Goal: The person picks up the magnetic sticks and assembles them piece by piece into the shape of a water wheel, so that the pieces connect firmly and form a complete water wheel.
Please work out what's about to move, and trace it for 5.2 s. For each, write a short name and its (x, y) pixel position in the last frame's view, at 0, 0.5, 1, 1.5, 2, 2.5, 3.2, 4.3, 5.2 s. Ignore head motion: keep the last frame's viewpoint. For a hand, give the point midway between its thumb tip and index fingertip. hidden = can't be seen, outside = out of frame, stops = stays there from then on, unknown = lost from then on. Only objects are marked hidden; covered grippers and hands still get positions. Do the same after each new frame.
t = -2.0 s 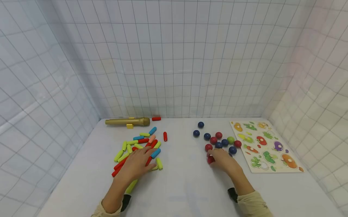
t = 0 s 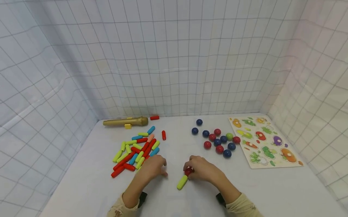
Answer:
lime green magnetic stick: (182, 182) (185, 182) (185, 183) (184, 184) (184, 185) (190, 181) (189, 181) (188, 183) (192, 180)
lime green magnetic stick: (153, 166) (155, 165) (161, 166) (175, 174) (179, 175) (180, 174) (180, 174) (177, 177) (181, 179)
lime green magnetic stick: (130, 186) (130, 186) (130, 186) (130, 186) (130, 186) hidden hidden (180, 167) (176, 170)
left hand: (161, 172) (148, 168) (155, 168) (170, 177) (171, 177) (133, 181) (133, 179) (176, 167) (164, 162)
right hand: (181, 174) (183, 172) (182, 172) (181, 173) (179, 173) (184, 169) (184, 168) (181, 170) (181, 168)

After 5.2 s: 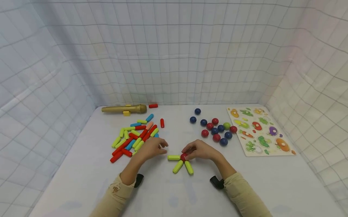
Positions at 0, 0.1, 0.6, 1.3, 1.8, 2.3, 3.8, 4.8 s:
lime green magnetic stick: (178, 166) (178, 166) (178, 166) (179, 168) (179, 168) (181, 167) (187, 166) (189, 166)
lime green magnetic stick: (174, 158) (174, 158) (174, 157) (173, 160) (172, 161) (174, 160) (178, 166) (179, 167)
lime green magnetic stick: (141, 153) (141, 152) (143, 151) (142, 151) (166, 150) (175, 152) (172, 159) (174, 161)
red magnetic stick: (148, 146) (148, 146) (148, 146) (148, 146) (148, 146) (148, 146) (149, 145) (173, 148)
left hand: (162, 150) (151, 148) (138, 152) (138, 154) (163, 151) (171, 153) (145, 146) (165, 149)

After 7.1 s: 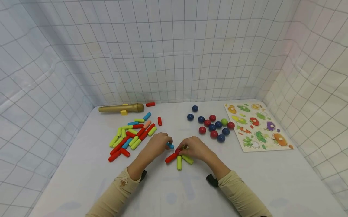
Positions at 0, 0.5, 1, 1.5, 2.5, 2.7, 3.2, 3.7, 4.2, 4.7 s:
lime green magnetic stick: hidden hidden (182, 145) (185, 147) (186, 148) (183, 146) (175, 143) (175, 142) (173, 141) hidden
lime green magnetic stick: (185, 148) (186, 148) (188, 153) (187, 156) (185, 159) (186, 157) (183, 150) (182, 150) (181, 149) (176, 144)
lime green magnetic stick: (188, 159) (187, 159) (185, 161) (182, 163) (177, 164) (179, 163) (183, 159) (181, 159) (182, 158) (183, 152)
lime green magnetic stick: (179, 163) (179, 163) (177, 166) (173, 164) (168, 162) (170, 163) (175, 164) (174, 165) (176, 164) (181, 161)
red magnetic stick: (171, 158) (171, 158) hidden hidden hidden hidden (166, 163) (164, 163) (166, 163) (173, 166)
dark blue magnetic ball: (221, 138) (221, 138) (221, 139) (221, 139) (193, 144) (189, 140) (176, 136) (175, 136) (172, 136) (160, 139)
red magnetic ball: (214, 134) (214, 134) (214, 134) (214, 134) (206, 134) (204, 134) (200, 141) (191, 147) (189, 144) (178, 137)
left hand: (165, 147) (167, 149) (175, 155) (175, 155) (174, 155) (174, 155) (171, 155) stops
right hand: (173, 151) (173, 152) (199, 134) (213, 138) (189, 140) (197, 135) (195, 141) (185, 148) (185, 144) (191, 131)

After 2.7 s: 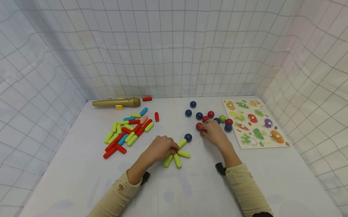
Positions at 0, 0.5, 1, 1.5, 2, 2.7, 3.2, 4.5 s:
lime green magnetic stick: (182, 143) (173, 140) (173, 139) (171, 138) hidden hidden hidden hidden
lime green magnetic stick: (184, 154) (181, 148) (180, 148) (180, 146) (174, 141) (174, 141) (175, 139) hidden
lime green magnetic stick: (177, 161) (181, 157) (179, 157) (180, 155) (181, 150) (181, 149) (183, 147) hidden
lime green magnetic stick: (168, 161) (173, 162) (172, 162) (174, 162) (179, 159) (180, 157) (182, 157) (182, 146)
red magnetic stick: hidden (163, 160) (162, 160) (163, 161) (171, 163) (171, 163) (175, 162) (183, 157)
dark blue magnetic ball: (188, 137) (174, 133) (174, 134) (171, 133) (158, 137) (158, 137) (158, 138) (148, 159)
red magnetic ball: (203, 131) (199, 138) (189, 145) (187, 141) (176, 135) (176, 134) (175, 133) (156, 142)
red magnetic ball: (199, 127) (199, 127) (199, 127) (199, 127) (198, 127) (192, 144) (191, 143) (175, 135)
dark blue magnetic ball: (210, 124) (210, 124) (210, 124) (210, 124) (210, 124) (210, 124) (210, 124) (201, 138)
right hand: (195, 132) (193, 139) (183, 145) (183, 141) (189, 128) (186, 144) (185, 144) (194, 138)

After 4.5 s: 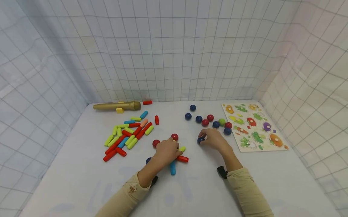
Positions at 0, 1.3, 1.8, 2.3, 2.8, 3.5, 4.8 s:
lime green magnetic stick: hidden hidden hidden hidden hidden (165, 143) (157, 144)
lime green magnetic stick: (182, 149) (182, 150) (177, 145) (176, 144) (175, 143) (175, 141) (167, 139)
red magnetic stick: (183, 159) (182, 160) (182, 154) (181, 151) (181, 150) (182, 150) (177, 144)
light blue magnetic stick: (173, 169) (172, 168) (177, 165) (179, 162) (179, 162) (181, 164) (179, 156)
dark blue magnetic ball: (148, 161) hidden (155, 172) (157, 173) (158, 173) hidden (162, 174)
red magnetic ball: (156, 144) (156, 142) (149, 150) (148, 152) (149, 153) (151, 154) (146, 159)
red magnetic ball: (175, 137) (175, 138) (164, 138) (162, 138) (162, 138) (162, 138) (152, 141)
dark blue magnetic ball: (201, 140) (188, 146) (180, 139) (177, 137) (177, 136) (177, 136) (166, 134)
dark blue magnetic ball: (227, 131) hidden (227, 129) (221, 134) (193, 144) (191, 147) (181, 139)
red magnetic ball: (228, 125) (228, 125) (228, 125) (228, 125) (228, 125) hidden (188, 157)
left hand: (174, 152) (169, 158) (170, 157) (170, 156) (170, 155) (174, 160) (170, 155)
right hand: (194, 141) (213, 126) (220, 130) (212, 133) (187, 144) (207, 124) (182, 157)

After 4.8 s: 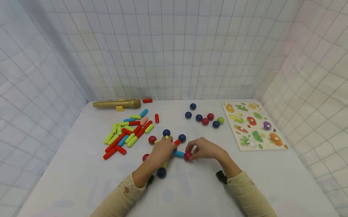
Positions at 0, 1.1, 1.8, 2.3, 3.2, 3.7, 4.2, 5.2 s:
lime green magnetic stick: (165, 165) (176, 164) (183, 163) (185, 164) (186, 163) (182, 164) (182, 163) (176, 161)
lime green magnetic stick: hidden (167, 159) (174, 159) (175, 161) (176, 162) (173, 159) (173, 159) (172, 152)
lime green magnetic stick: (157, 143) (167, 149) (172, 150) (172, 152) (171, 154) (172, 151) (172, 150) (176, 144)
lime green magnetic stick: (167, 137) (172, 143) (176, 144) (176, 144) (176, 145) (179, 142) (179, 142) hidden
red magnetic stick: (177, 142) hidden (187, 139) (187, 140) (185, 140) hidden hidden hidden
light blue magnetic stick: (179, 154) hidden hidden hidden hidden hidden hidden (192, 162)
dark blue magnetic ball: (162, 172) (176, 176) (185, 175) (188, 175) (190, 174) (183, 176) (182, 176) (169, 171)
red magnetic ball: (146, 157) (157, 165) (165, 167) (167, 169) (169, 172) (164, 165) (164, 165) (162, 152)
red magnetic ball: (152, 140) (158, 146) (162, 147) (162, 149) (161, 155) (162, 148) (162, 147) (171, 138)
dark blue magnetic ball: (166, 133) (170, 135) (173, 136) (172, 137) (170, 138) (177, 135) (177, 135) (190, 136)
dark blue magnetic ball: (182, 138) (187, 137) (189, 136) (188, 136) (186, 135) (192, 137) (192, 137) hidden
red magnetic ball: (188, 156) hidden hidden hidden hidden hidden hidden (201, 167)
lime green magnetic stick: (132, 142) hidden hidden (151, 139) (164, 146) (170, 141) (171, 141) (181, 137)
left hand: (170, 153) (138, 139) (133, 137) (147, 134) (161, 141) (165, 136) (129, 136) (127, 131)
right hand: (182, 155) (171, 155) (175, 154) stops

